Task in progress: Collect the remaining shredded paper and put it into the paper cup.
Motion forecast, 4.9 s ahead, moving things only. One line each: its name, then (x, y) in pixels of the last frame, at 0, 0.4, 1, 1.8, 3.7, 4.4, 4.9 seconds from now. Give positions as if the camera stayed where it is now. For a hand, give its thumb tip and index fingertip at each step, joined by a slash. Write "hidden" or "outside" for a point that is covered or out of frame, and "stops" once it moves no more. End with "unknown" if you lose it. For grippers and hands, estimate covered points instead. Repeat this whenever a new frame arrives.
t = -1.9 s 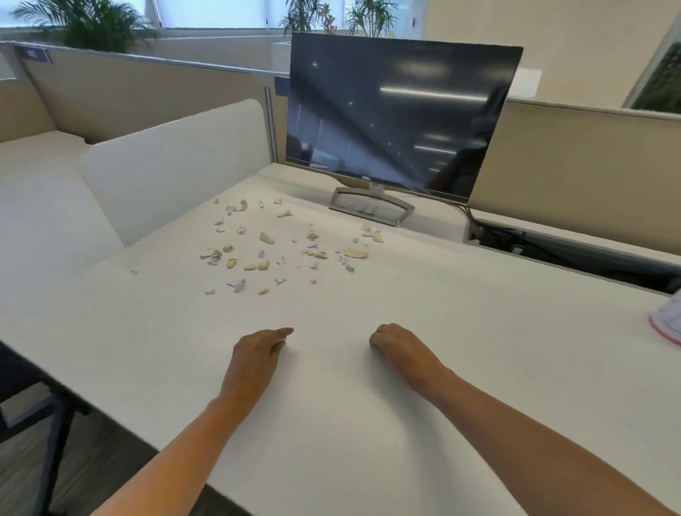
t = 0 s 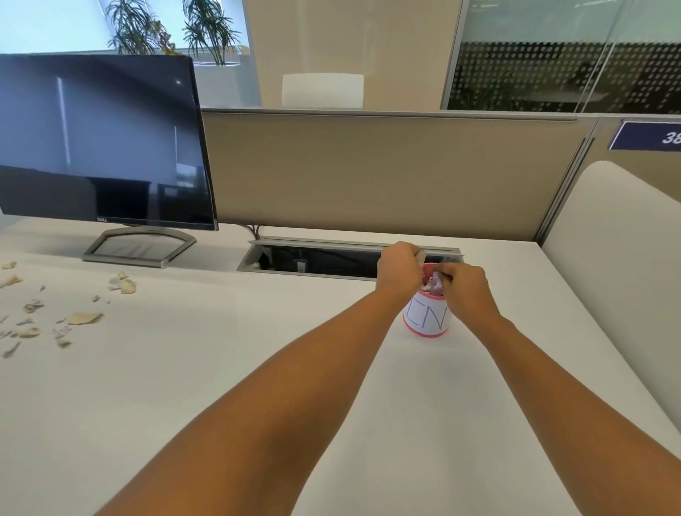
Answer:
left hand: (420, 255)/(418, 262) (423, 271)/(419, 241) (383, 293)/(383, 276) (53, 445)/(72, 416) outside outside (127, 430)/(160, 406)
right hand: (441, 269)/(435, 261) (451, 266)/(441, 257) (427, 284)/(425, 274) (171, 420)/(156, 425) outside outside (243, 409)/(236, 408)

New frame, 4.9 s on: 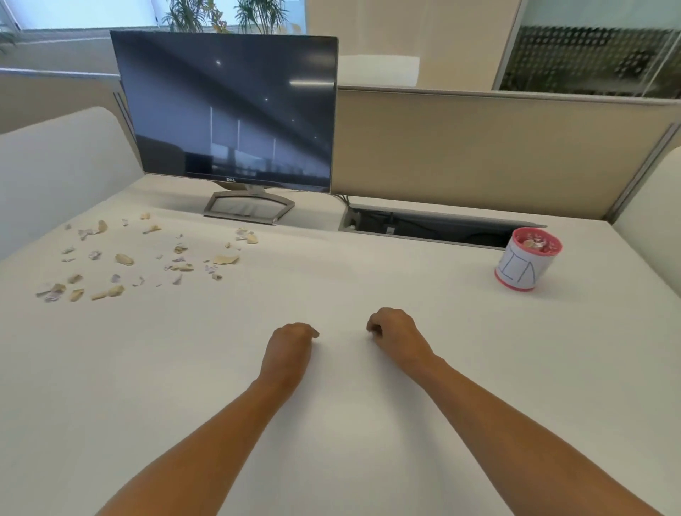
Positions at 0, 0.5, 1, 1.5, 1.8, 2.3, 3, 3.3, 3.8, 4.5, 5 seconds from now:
left hand: (296, 338)/(312, 325) (439, 273)/(443, 271) (533, 224)/(531, 223) (533, 201)/(533, 219) (493, 218)/(496, 233) (318, 289)/(320, 281) (174, 292)/(155, 273) (179, 281)/(165, 260) (187, 278)/(197, 259) (196, 307)/(205, 312) (314, 297)/(327, 295)
right hand: (383, 330)/(373, 331) (519, 276)/(510, 274) (545, 223)/(536, 222) (557, 219)/(545, 219) (533, 240)/(523, 237) (377, 301)/(362, 300) (217, 297)/(216, 281) (205, 288)/(205, 264) (205, 282)/(200, 281) (243, 305)/(239, 308) (351, 301)/(340, 302)

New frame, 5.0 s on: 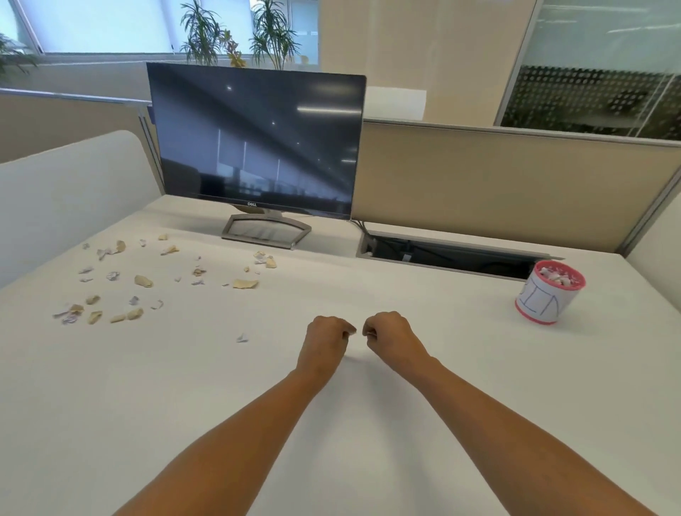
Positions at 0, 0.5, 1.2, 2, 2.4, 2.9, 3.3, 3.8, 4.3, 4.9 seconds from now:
left hand: (340, 326)/(352, 324) (484, 291)/(476, 289) (566, 252)/(561, 252) (525, 249)/(533, 246) (519, 254)/(526, 253) (509, 269)/(515, 266) (459, 316)/(469, 313) (310, 349)/(329, 343) (146, 354)/(166, 344) (134, 325)/(119, 300)
right hand: (377, 331)/(365, 332) (505, 310)/(497, 303) (574, 260)/(566, 255) (537, 269)/(531, 267) (536, 277)/(531, 270) (560, 261)/(552, 261) (519, 300)/(511, 297) (387, 344)/(375, 345) (244, 352)/(247, 328) (183, 333)/(191, 304)

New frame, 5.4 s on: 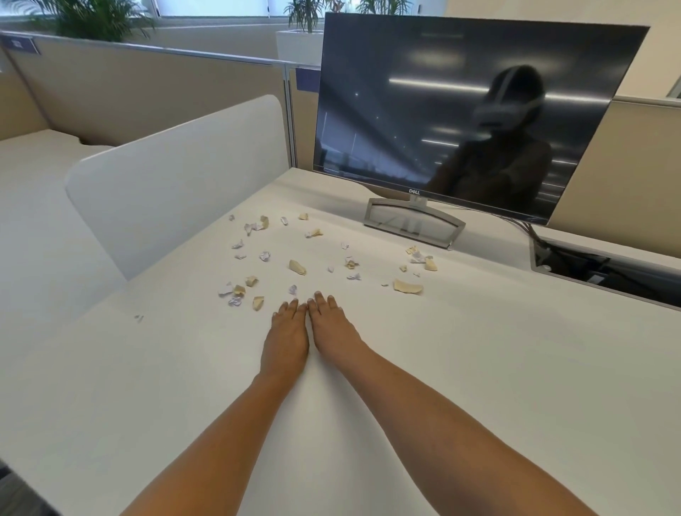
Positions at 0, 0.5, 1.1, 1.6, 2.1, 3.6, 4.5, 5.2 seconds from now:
left hand: (295, 316)/(301, 296) (298, 333)/(302, 329) (416, 372)/(424, 367) (665, 387)/(680, 401) outside (538, 335)/(540, 323) (358, 282)/(347, 254) (357, 273)/(360, 275)
right hand: (319, 318)/(314, 293) (358, 346)/(342, 347) (519, 396)/(530, 410) outside outside (673, 370)/(640, 365) (414, 290)/(410, 269) (402, 287)/(395, 282)

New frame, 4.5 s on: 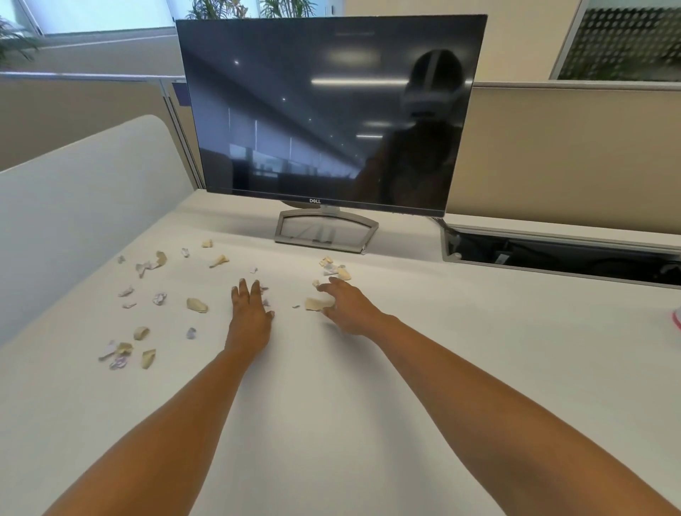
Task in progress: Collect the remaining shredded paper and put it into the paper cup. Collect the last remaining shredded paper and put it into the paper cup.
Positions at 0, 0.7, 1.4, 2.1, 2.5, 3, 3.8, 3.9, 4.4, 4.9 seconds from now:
left hand: (267, 308)/(252, 280) (267, 298)/(273, 298) (276, 364)/(291, 359) (483, 391)/(494, 384) (624, 348)/(628, 343) outside outside outside outside/(672, 310) (494, 397)/(492, 383)
right hand: (324, 307)/(319, 284) (315, 305)/(309, 300) (366, 371)/(355, 363) (604, 406)/(575, 405) outside outside outside outside outside (590, 399)/(562, 404)

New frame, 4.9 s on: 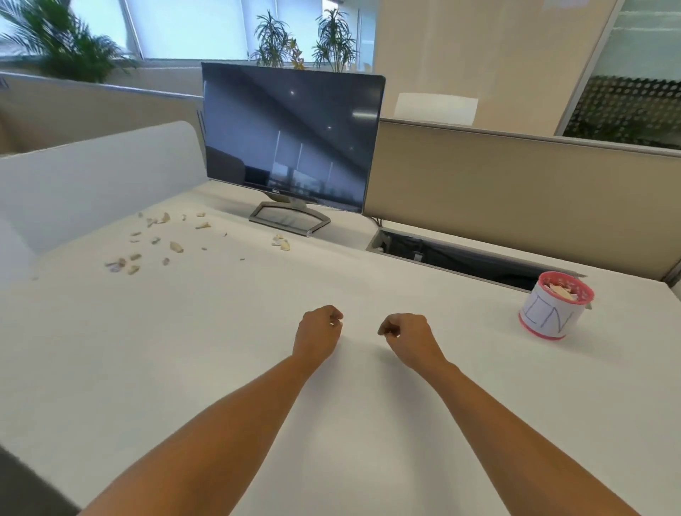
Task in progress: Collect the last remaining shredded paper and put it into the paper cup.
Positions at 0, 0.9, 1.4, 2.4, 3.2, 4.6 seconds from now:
clump of white and tan paper scraps: (119, 264) (119, 264) (119, 264) (105, 286) (251, 314) hidden
left hand: (333, 321)/(340, 316) (44, 292)/(13, 288) (83, 271)/(58, 262) (90, 287)/(109, 280) (243, 311)/(254, 310) (561, 266)/(565, 255)
right hand: (397, 333)/(380, 335) (162, 295)/(164, 282) (140, 274)/(166, 256) (147, 292)/(146, 298) (296, 325)/(286, 325) (576, 272)/(567, 269)

